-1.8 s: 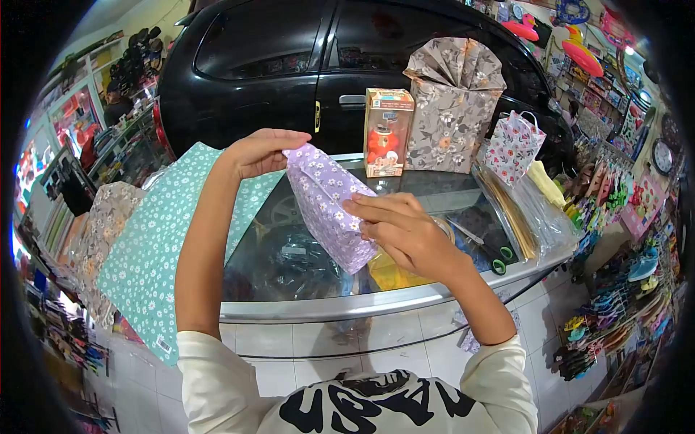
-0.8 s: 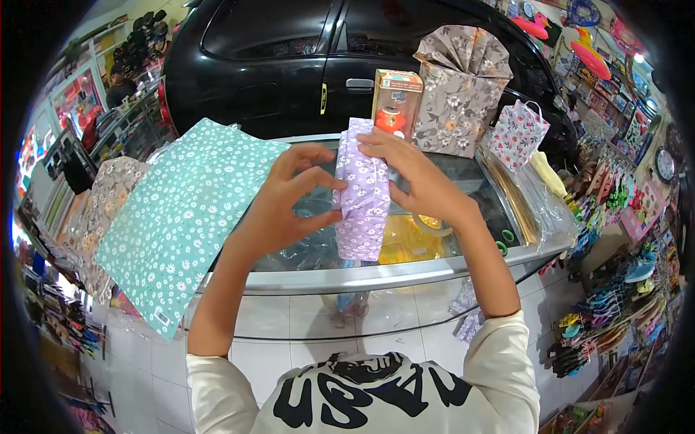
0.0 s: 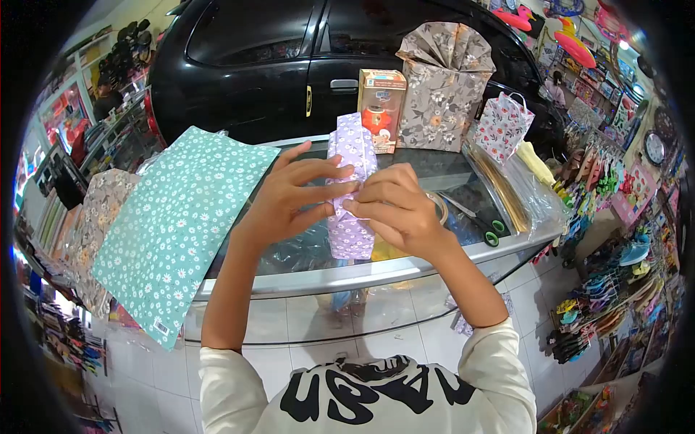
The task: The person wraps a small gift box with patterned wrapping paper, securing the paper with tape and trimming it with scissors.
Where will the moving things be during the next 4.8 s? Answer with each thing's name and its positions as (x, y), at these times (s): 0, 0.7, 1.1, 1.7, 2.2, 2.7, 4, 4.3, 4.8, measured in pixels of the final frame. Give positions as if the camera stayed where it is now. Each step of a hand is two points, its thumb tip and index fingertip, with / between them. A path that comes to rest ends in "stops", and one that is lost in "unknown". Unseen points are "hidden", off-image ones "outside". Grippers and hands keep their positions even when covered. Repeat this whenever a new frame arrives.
gift box wrapped in purple floral paper: (352, 188) (343, 189) (335, 193) (337, 194) (342, 193) (347, 191) (350, 190) (352, 186) (359, 177)
left hand: (329, 210)/(349, 192) (328, 209)/(347, 192) (337, 209)/(345, 191) (337, 207)/(355, 185) (335, 207)/(356, 189) (328, 206)/(352, 188) (345, 151)/(348, 130) (352, 140)/(352, 137) (322, 119)/(305, 110)
right hand: (359, 227)/(349, 209) (356, 221)/(346, 205) (356, 222)/(342, 207) (346, 225)/(341, 203) (344, 224)/(339, 211) (369, 216)/(356, 200) (360, 224)/(350, 206) (352, 226)/(358, 189) (388, 203)/(381, 179)

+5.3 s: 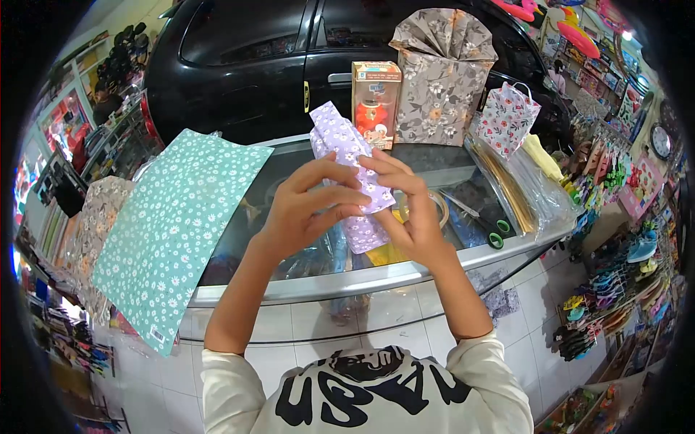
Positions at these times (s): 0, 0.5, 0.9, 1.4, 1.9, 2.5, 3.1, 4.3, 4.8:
gift box wrapped in purple floral paper: (352, 178) (362, 182) (360, 182) (361, 182) (362, 179) (368, 178) stops
left hand: (357, 211)/(361, 201) (364, 212)/(369, 200) (358, 209)/(360, 199) (358, 209)/(362, 198) (381, 219)/(379, 207) (353, 209)/(357, 203) (358, 223)/(361, 207) (362, 216)/(365, 204) (364, 218)/(368, 206)
right hand: (370, 208)/(368, 190) (396, 202)/(391, 196) (395, 204)/(387, 194) (395, 206)/(391, 198) (394, 205)/(393, 194) (374, 212)/(372, 195) (382, 215)/(375, 195) stops

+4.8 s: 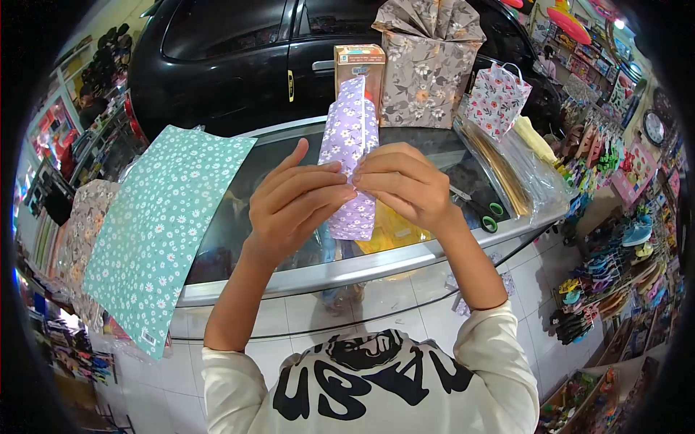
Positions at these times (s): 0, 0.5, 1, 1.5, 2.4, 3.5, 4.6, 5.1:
left hand: (348, 204)/(351, 191) (341, 202)/(344, 190) (320, 189)/(336, 187) (335, 180)/(343, 171) (330, 195)/(336, 179) (335, 178)/(324, 168) (328, 200)/(333, 178) (336, 188)/(336, 168)
right hand: (368, 197)/(361, 180) (361, 195)/(355, 181) (360, 203)/(356, 191) (366, 196)/(362, 188) (360, 193)/(358, 186) (363, 195)/(355, 183) (348, 198)/(344, 188) (358, 197)/(351, 181)

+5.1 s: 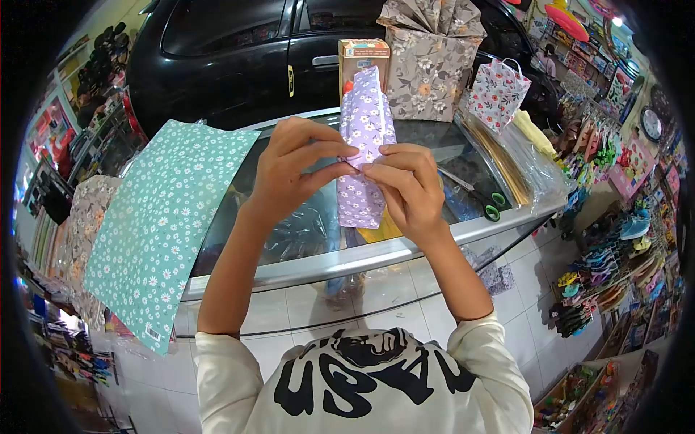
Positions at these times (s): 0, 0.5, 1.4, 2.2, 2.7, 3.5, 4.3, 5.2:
gift box wrapped in purple floral paper: (364, 151) (362, 149) (362, 144) (363, 145) (362, 143) (363, 141) (359, 138) (365, 146)
left hand: (349, 174)/(350, 154) (344, 166)/(337, 158) (342, 176)/(355, 159) (348, 179)/(356, 166) (347, 184)/(355, 172) (355, 163)/(352, 145) (352, 148)/(354, 100) (359, 139)/(379, 111)
right hand: (370, 182)/(365, 166) (366, 187)/(361, 172) (366, 180)/(366, 163) (368, 189)/(362, 172) (375, 185)/(375, 172) (371, 159)/(371, 150) (367, 172)/(367, 150) (368, 174)/(374, 151)

